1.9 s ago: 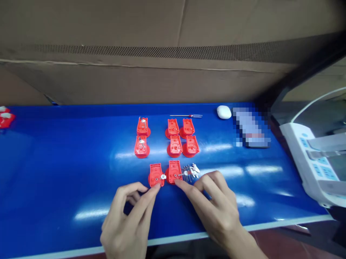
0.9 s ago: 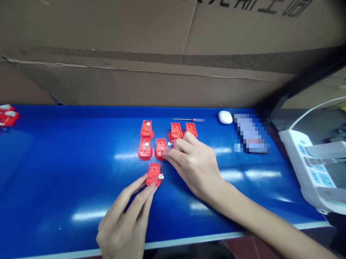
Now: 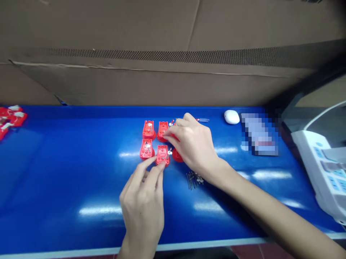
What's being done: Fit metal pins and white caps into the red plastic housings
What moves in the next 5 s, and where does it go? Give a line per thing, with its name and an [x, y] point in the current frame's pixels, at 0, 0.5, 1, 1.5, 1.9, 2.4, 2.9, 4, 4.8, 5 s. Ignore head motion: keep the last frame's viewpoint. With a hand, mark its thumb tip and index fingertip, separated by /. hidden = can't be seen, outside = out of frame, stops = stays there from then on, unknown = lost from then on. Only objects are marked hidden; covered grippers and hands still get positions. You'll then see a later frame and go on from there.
red plastic housing: [177, 155] [177, 155] [177, 155] [181, 149] [179, 165] [168, 192] [161, 183] [163, 184] stops
red plastic housing: [179, 132] [179, 132] [179, 132] [179, 131] [179, 133] [181, 154] [180, 182] [182, 184] stops
left hand: [162, 167]/[165, 163] [160, 165]/[165, 161] [162, 164]/[167, 160] [191, 174]/[192, 156] [182, 197]/[189, 179] [163, 216]/[174, 207] [154, 201]/[164, 193] [152, 199]/[164, 191] [155, 197]/[166, 191] [155, 197]/[165, 191]
right hand: [167, 134]/[167, 137] [170, 132]/[169, 138] [181, 131]/[179, 133] [189, 139]/[180, 135] [185, 138]/[180, 135] [184, 160]/[183, 156] [191, 193]/[182, 186] [206, 190]/[201, 177] [196, 187]/[193, 174] [195, 186]/[193, 174]

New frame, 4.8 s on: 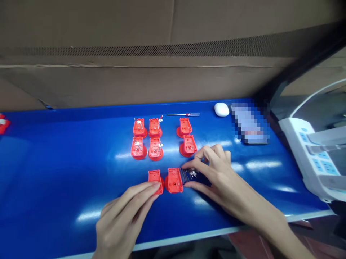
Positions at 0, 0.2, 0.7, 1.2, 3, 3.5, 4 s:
thin metal pin: hidden hidden hidden hidden [181, 208] [181, 216] [188, 209]
thin metal pin: hidden hidden hidden hidden [175, 202] [177, 216] hidden
right hand: [188, 181]/[185, 169] [188, 181]/[185, 169] [186, 180]/[184, 170] [187, 180]/[185, 169] [187, 218]/[179, 197] [187, 228]/[177, 220] [192, 207]/[192, 208]

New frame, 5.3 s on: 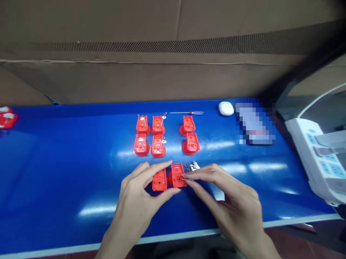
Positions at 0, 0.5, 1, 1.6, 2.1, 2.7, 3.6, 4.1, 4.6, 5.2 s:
red plastic housing: [159, 180] [159, 180] [159, 180] [159, 180] [159, 180] [159, 180] [159, 180] [159, 180] [159, 180] [162, 196]
thin metal pin: [186, 179] [186, 178] [183, 181] [187, 182] [189, 183] [190, 184] [181, 173] stops
left hand: [175, 188]/[170, 164] [176, 188]/[171, 167] [176, 188]/[171, 167] [176, 184]/[175, 170] [173, 182]/[175, 174] [175, 185]/[177, 177] [171, 194]/[168, 158] [171, 234]/[169, 190] [163, 191]/[159, 161] [153, 195]/[165, 181]
right hand: [192, 184]/[187, 181] [193, 182]/[183, 177] [186, 181]/[190, 186] [185, 185]/[196, 190] [201, 192]/[192, 188] [203, 192]/[196, 194] [198, 191]/[194, 184] [177, 219]/[166, 219] unknown

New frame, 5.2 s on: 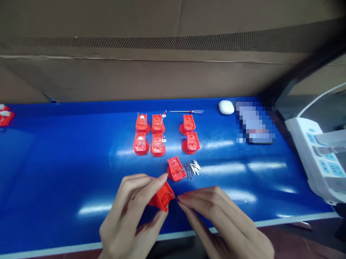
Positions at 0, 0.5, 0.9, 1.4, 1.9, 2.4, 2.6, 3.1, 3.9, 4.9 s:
red plastic housing: [162, 195] [165, 198] [163, 199] [164, 201] [157, 186] [158, 174] stops
thin metal pin: [176, 198] [176, 198] [178, 198] [172, 195] [166, 192] [163, 177] stops
left hand: [153, 194]/[166, 180] [155, 197]/[172, 185] [155, 201]/[175, 188] [157, 205]/[180, 193] [157, 189]/[158, 172] [164, 181]/[157, 162] [164, 181]/[157, 158] [163, 181]/[158, 161] [164, 183]/[157, 161] [155, 192]/[142, 165]
right hand: [193, 207]/[181, 204] [194, 208]/[183, 204] [189, 205]/[182, 200] [190, 202]/[188, 215] [200, 194]/[197, 187] [182, 182]/[176, 159] [184, 183]/[178, 162] [183, 184]/[178, 162] [194, 185]/[189, 159] [203, 163]/[200, 161]

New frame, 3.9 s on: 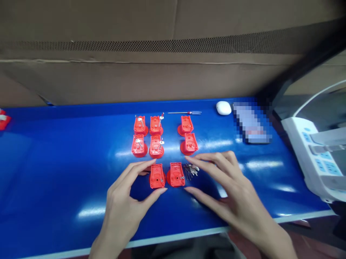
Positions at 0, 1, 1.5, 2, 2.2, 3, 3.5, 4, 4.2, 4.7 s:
small white cap: hidden hidden [196, 162] [194, 211] [183, 208] [193, 209] [195, 204] [196, 188] [193, 180] [189, 176]
small white cap: hidden hidden hidden hidden hidden [172, 212] [170, 223] [157, 217] hidden hidden
left hand: [163, 185]/[155, 163] [154, 194]/[140, 167] [138, 202]/[128, 185] [189, 213]/[193, 198] [179, 203]/[189, 195] [187, 204]/[191, 205] [192, 209]/[186, 203] [186, 200]/[178, 199] [182, 195]/[177, 185] [180, 185]/[182, 174]
right hand: [192, 186]/[187, 160] [201, 164]/[198, 162] [203, 163]/[201, 165] [210, 225]/[201, 221] [206, 224]/[191, 215] [208, 218]/[203, 213] [202, 213]/[201, 206] [202, 190]/[198, 187] [198, 183]/[195, 178] [197, 182]/[193, 178]

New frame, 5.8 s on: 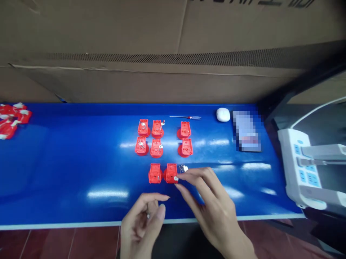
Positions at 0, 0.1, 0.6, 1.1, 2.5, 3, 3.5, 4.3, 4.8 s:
small white cap: [149, 215] hidden hidden hidden [190, 202] [177, 215] [173, 216] [162, 181] [160, 181]
left hand: [161, 202]/[164, 201] [150, 203]/[164, 202] [142, 203]/[174, 193] unknown
right hand: [184, 188]/[179, 178] [186, 193]/[181, 180] [171, 226]/[159, 226] [188, 248]/[178, 217] [191, 205]/[192, 202] [186, 219]/[180, 218] [181, 223]/[173, 218] [173, 184]/[166, 179] [171, 182]/[163, 176]

